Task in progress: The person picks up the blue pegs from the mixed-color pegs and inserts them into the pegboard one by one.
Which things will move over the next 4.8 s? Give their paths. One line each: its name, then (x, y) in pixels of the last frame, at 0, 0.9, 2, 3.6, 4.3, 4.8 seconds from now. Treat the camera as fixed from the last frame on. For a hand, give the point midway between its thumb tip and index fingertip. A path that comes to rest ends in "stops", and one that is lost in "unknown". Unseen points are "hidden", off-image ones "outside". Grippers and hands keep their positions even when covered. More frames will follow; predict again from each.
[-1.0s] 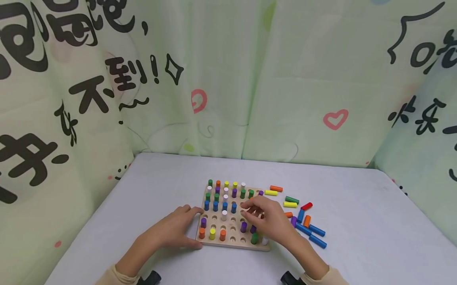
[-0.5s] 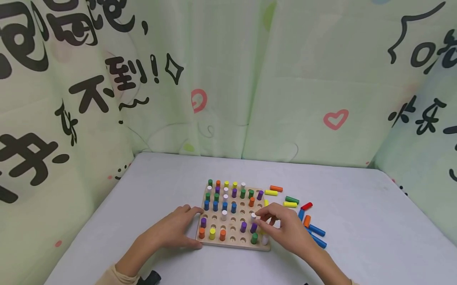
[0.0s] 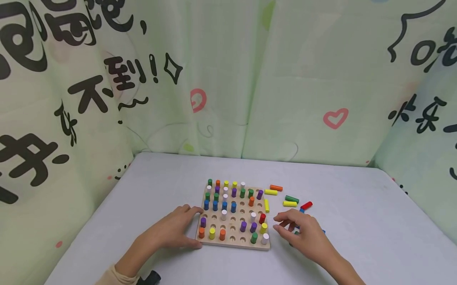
blue wooden peg: hidden (302, 226) (301, 227) (285, 213) (276, 207) (269, 205)
right hand: (279, 222) (305, 225) (305, 228) (289, 214) (281, 207) (276, 203)

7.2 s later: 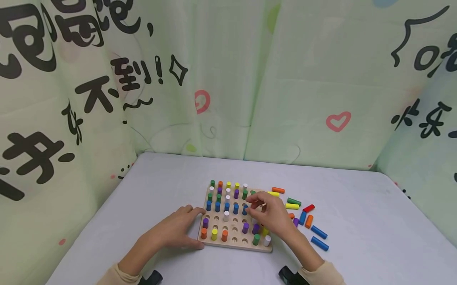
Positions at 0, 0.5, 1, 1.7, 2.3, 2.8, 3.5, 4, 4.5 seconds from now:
blue wooden peg: (303, 218) (303, 218) (303, 218) (303, 218) (303, 218) (303, 218) (302, 221) (300, 217) (289, 209)
right hand: (253, 205) (262, 205) (275, 209) (291, 213) (301, 215) (306, 215) (304, 219) (301, 216) (293, 209)

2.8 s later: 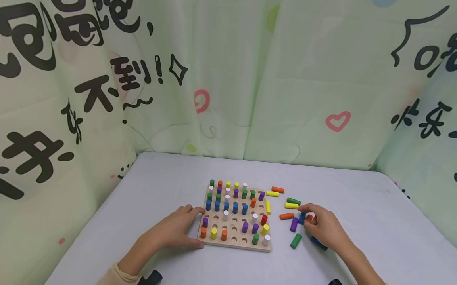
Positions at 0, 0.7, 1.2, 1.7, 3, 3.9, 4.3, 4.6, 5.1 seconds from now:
blue wooden peg: (302, 218) (301, 220) (299, 216) (288, 209) (266, 212) (256, 211) stops
right hand: (305, 215) (303, 219) (300, 215) (292, 208) (272, 208) (262, 206) stops

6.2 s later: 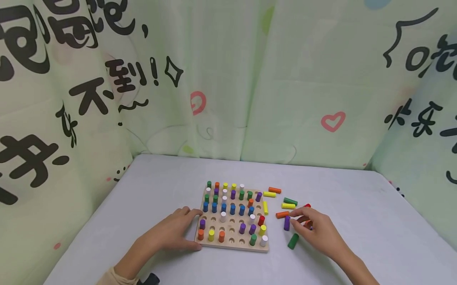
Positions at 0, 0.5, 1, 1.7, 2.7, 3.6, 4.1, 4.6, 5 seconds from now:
blue wooden peg: (317, 233) (317, 233) (317, 233) (320, 231) (314, 226) (296, 219) (286, 216) (277, 214) (271, 214)
right hand: (294, 218) (306, 222) (316, 229) (321, 228) (314, 225) (297, 218) (290, 216) (281, 213) (277, 214)

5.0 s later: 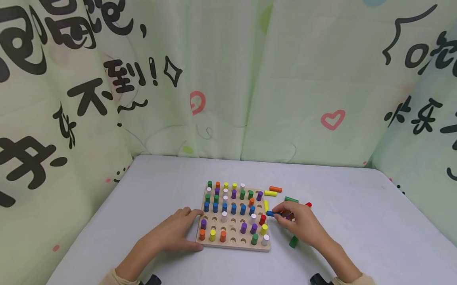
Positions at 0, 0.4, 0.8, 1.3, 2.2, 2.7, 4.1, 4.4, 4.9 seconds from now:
blue wooden peg: (272, 214) (265, 213) (263, 213) stops
blue wooden peg: hidden hidden hidden hidden hidden hidden (316, 239) (315, 239) (307, 233)
right hand: (278, 213) (273, 212) (270, 209) (271, 209) (286, 219) (299, 224) (314, 236) (314, 236) (305, 231)

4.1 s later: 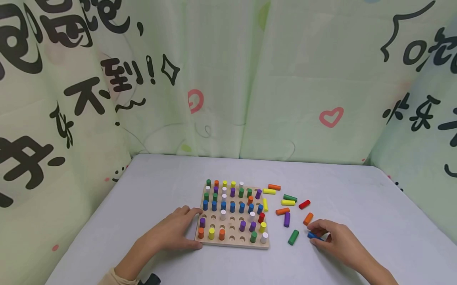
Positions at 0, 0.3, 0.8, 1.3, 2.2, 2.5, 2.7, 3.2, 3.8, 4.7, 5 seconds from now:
blue wooden peg: (314, 237) (314, 237) (305, 231) (297, 221) (280, 212) (273, 208) (269, 207) (259, 205) (246, 202) (230, 202) (220, 205)
right hand: (313, 234) (312, 233) (304, 229) (297, 220) (280, 212) (273, 208) (271, 207) (261, 205) (247, 203) (235, 201) (230, 202)

